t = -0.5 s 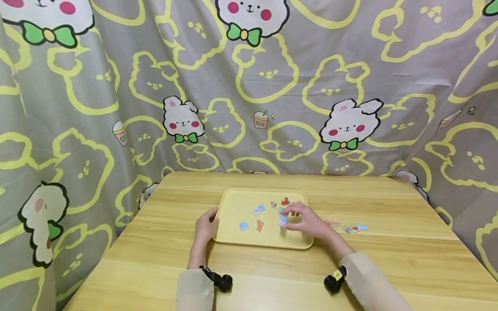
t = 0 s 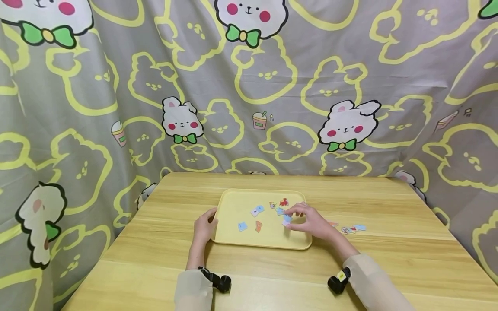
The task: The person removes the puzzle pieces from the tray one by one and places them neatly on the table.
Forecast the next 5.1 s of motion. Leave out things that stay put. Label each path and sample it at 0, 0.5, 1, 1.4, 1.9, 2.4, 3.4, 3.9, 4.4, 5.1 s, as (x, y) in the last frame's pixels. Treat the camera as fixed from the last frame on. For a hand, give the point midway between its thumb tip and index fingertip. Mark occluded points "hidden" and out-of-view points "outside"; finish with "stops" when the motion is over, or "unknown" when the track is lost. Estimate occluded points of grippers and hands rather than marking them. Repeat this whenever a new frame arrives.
light blue and white puzzle piece: (286, 221) (297, 221) (308, 221) (319, 222) (329, 222) (338, 223) (364, 227) (372, 229) (377, 230) (377, 233)
right hand: (286, 222) (296, 221) (308, 222) (319, 222) (329, 223) (339, 223) (364, 228) (373, 229) (379, 230) (378, 234)

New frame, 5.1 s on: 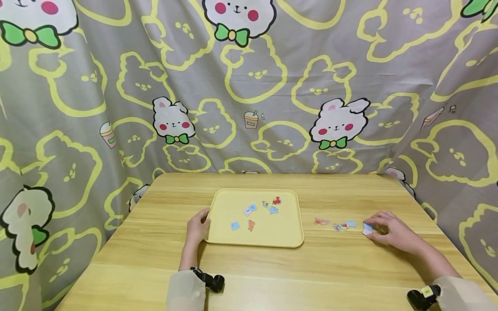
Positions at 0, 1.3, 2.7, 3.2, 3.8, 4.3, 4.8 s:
right hand: (369, 231) (369, 227) (331, 217) (317, 213) (301, 208) (290, 205) (284, 203)

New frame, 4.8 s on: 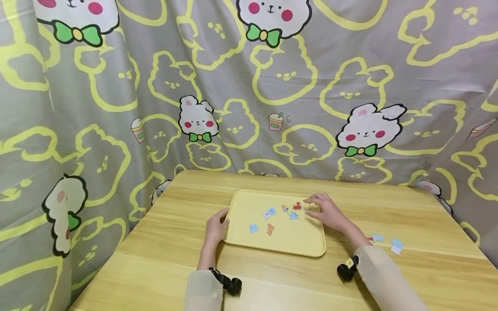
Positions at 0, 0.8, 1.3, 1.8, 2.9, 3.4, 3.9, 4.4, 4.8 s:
red puzzle piece: (296, 206) (296, 206) (296, 207) (296, 207) (296, 208) (296, 204) (298, 204) (310, 207) (319, 209)
right hand: (306, 209) (300, 207) (298, 207) (298, 209) (299, 209) (299, 206) (301, 207) (312, 209) (323, 211)

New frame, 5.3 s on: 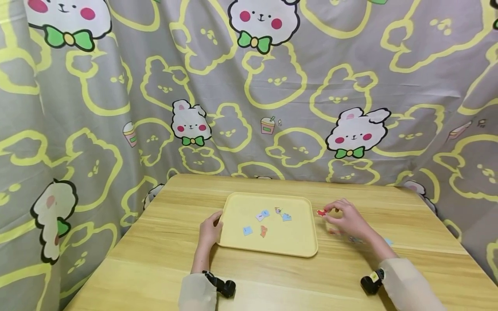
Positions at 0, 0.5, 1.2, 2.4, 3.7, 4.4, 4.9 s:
red puzzle piece: (322, 213) (336, 217) (363, 223) (396, 237) (404, 245) stops
right hand: (325, 215) (340, 220) (368, 226) (403, 240) (409, 249) stops

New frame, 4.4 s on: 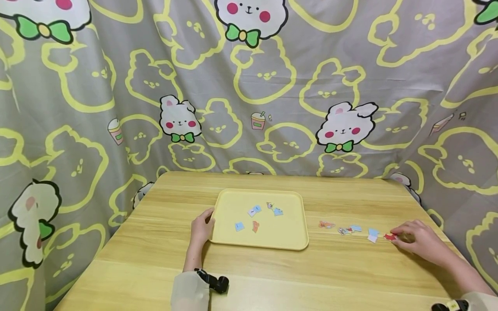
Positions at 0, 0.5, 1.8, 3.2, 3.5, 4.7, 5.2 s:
right hand: (395, 240) (395, 238) (344, 223) (290, 214) (285, 214) (276, 214) (275, 215)

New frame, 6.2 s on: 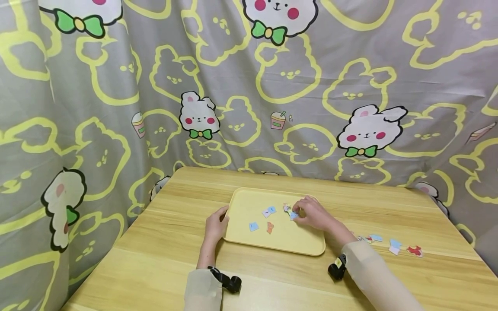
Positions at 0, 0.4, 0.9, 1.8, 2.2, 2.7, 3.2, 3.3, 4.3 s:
long blue and multicolored puzzle piece: (291, 213) (291, 211) (292, 211) (305, 221) (316, 228) (332, 238) (345, 245) (347, 246) (350, 251)
right hand: (294, 218) (294, 218) (295, 218) (310, 227) (322, 236) (337, 245) (350, 252) (352, 253) (357, 259)

